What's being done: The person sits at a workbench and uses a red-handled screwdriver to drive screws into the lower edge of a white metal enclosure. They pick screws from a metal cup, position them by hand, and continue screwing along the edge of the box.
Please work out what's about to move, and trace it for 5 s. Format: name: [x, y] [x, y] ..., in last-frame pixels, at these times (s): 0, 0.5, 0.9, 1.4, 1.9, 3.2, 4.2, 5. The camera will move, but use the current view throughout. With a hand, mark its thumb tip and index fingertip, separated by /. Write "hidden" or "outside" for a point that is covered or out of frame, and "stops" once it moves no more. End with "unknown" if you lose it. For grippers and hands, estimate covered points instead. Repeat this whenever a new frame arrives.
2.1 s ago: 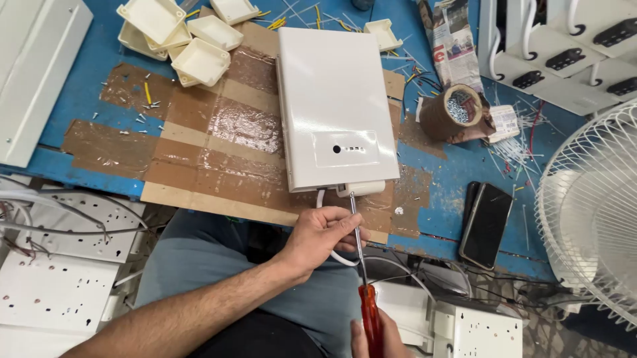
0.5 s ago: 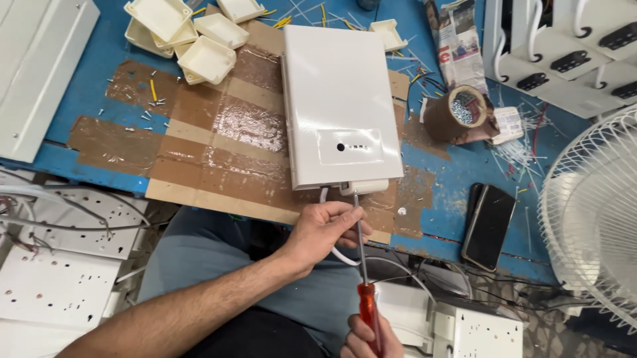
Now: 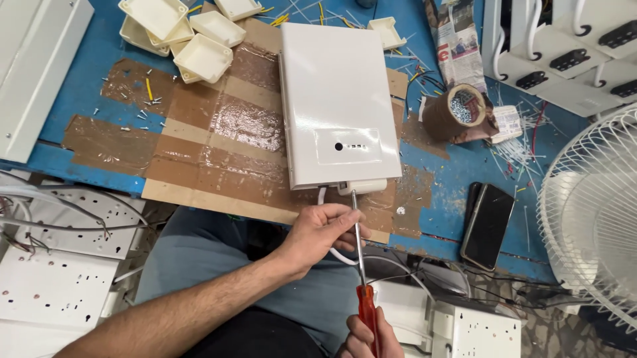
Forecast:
left hand: [356, 213]/[365, 222] [357, 214]/[365, 224] [354, 212]/[359, 225] [359, 222]/[348, 219] [352, 55]/[330, 42] [348, 52]/[326, 44] [341, 51]/[322, 44] [344, 48]/[324, 42]
right hand: [381, 312]/[363, 306] [383, 311]/[359, 324] [364, 309]/[352, 304] [361, 304]/[352, 297] [370, 305]/[356, 306] [378, 301]/[375, 298] [379, 298]/[367, 289] [374, 295]/[364, 290]

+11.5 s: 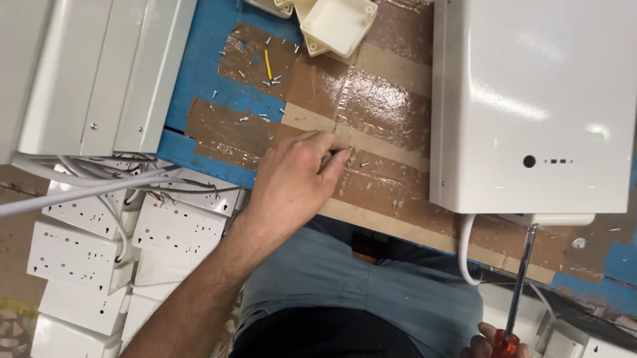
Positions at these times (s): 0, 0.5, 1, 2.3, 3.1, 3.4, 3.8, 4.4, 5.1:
red-handled screwdriver: hidden [517, 322] hidden [522, 343] [529, 340] [525, 334] [520, 326] [510, 318] [530, 332]
small silver screw: hidden [329, 152] hidden [532, 236] [542, 236] [543, 235] [536, 230] [531, 224] [541, 233]
left hand: [347, 155]/[339, 154] [337, 156]/[336, 150] [510, 322]/[505, 298] [564, 280]/[534, 235] [568, 281]/[535, 235] [568, 280]/[538, 235] [566, 281]/[535, 236] [568, 282]/[538, 239] [564, 278]/[540, 238]

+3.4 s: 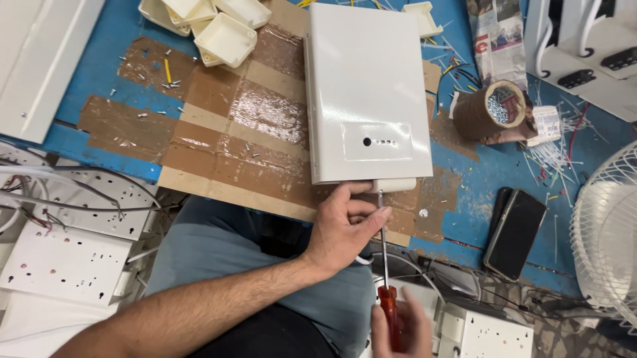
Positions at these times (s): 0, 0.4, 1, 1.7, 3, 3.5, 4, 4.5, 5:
red-handled screwdriver: [386, 281] [390, 282] [387, 281] [394, 280] [391, 283] [390, 290] [389, 297] [399, 293] [396, 291]
small silver screw: [380, 194] [380, 194] [380, 193] [381, 194] [380, 192] [374, 197] [376, 204] [398, 204] [372, 209]
left hand: [385, 214]/[370, 190] [383, 215]/[368, 191] [384, 215]/[370, 192] [382, 213]/[371, 191] [379, 215]/[368, 190] [366, 204]/[382, 197] [367, 211]/[380, 201] [369, 235]/[380, 230] [361, 232]/[364, 226]
right hand: [387, 309]/[405, 283] [400, 316]/[383, 297] [396, 318]/[384, 300] [388, 306]/[398, 293] [390, 315]/[389, 300] unknown

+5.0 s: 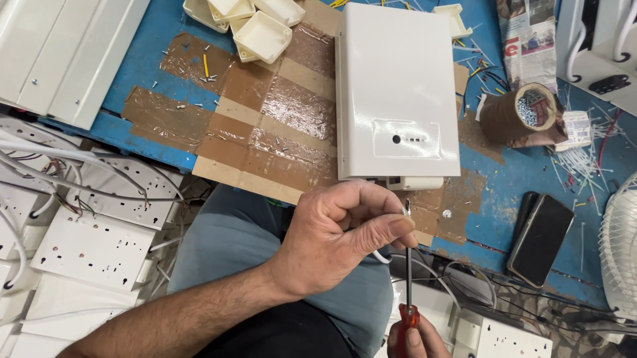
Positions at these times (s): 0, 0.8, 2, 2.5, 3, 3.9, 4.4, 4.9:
red-handled screwdriver: [409, 300] [399, 299] [469, 246] [456, 253] [440, 258] stops
folded newspaper: [529, 42] [529, 42] [529, 42] [529, 42] [529, 42] [527, 32] [535, 31] [540, 25]
left hand: [397, 226]/[398, 221] [382, 212]/[395, 208] [317, 194]/[310, 185] [319, 202]/[313, 188] [322, 201]/[312, 183] [524, 47]/[520, 41] outside outside
right hand: [413, 333]/[406, 311] [403, 327]/[397, 309] [438, 271]/[483, 273] [442, 281]/[484, 283] [500, 235]/[519, 231] [545, 4]/[572, 10] outside/[536, 0] [548, 1]/[537, 3]

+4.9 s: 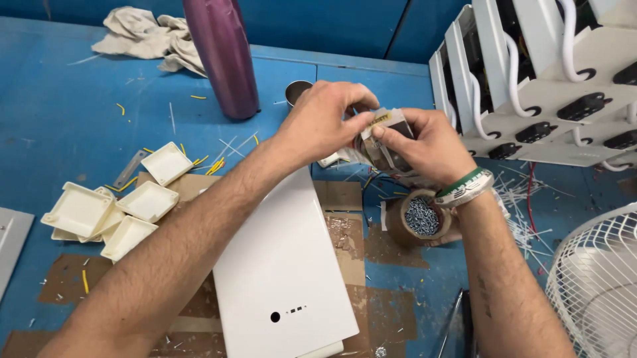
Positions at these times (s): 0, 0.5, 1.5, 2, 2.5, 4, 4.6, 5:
folded newspaper: [388, 144] [368, 162] [350, 173] [350, 179] [349, 176] [385, 224] stops
small torn newspaper scrap: hidden hidden hidden hidden [356, 140] outside outside hidden
left hand: [372, 115]/[373, 104] [363, 131]/[363, 130] [354, 149]/[354, 146] [358, 152]/[353, 155] [353, 146]/[343, 152] outside outside outside
right hand: [376, 132]/[373, 129] [374, 138]/[371, 136] [366, 160]/[368, 156] [362, 162]/[363, 159] [360, 161]/[363, 157] outside outside outside

